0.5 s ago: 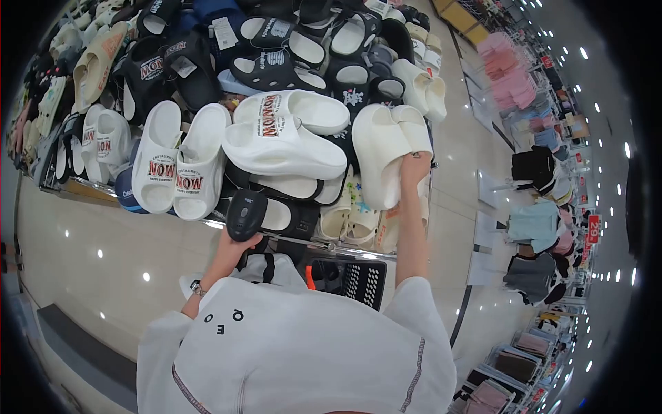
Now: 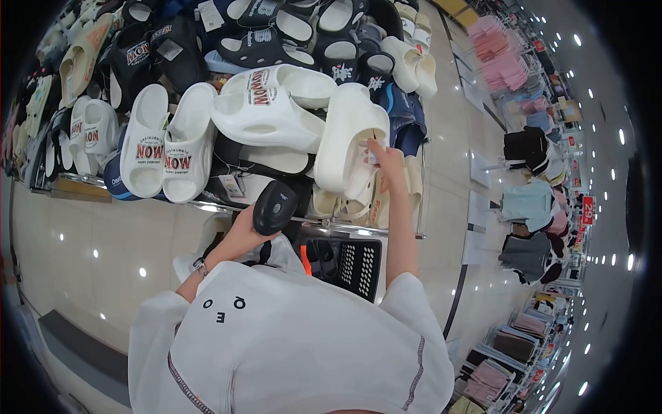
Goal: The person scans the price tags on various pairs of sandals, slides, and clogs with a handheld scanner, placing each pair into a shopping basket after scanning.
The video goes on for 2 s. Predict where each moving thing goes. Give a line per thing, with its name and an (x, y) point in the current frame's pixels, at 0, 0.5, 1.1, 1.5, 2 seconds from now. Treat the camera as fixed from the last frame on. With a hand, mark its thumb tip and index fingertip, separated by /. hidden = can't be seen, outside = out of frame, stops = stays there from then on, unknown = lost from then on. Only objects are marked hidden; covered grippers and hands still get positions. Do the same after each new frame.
black handheld barcode scanner: (274, 207) (288, 212) (367, 178) (360, 217) (343, 219)
left hand: (279, 235)/(275, 213) (290, 238)/(288, 214) (375, 197)/(369, 196) (360, 244)/(360, 237) (344, 248)/(345, 241)
right hand: (370, 143)/(369, 150) (374, 159)/(365, 156) (375, 168)/(367, 163) (360, 161)/(364, 151) (374, 131)/(369, 134)

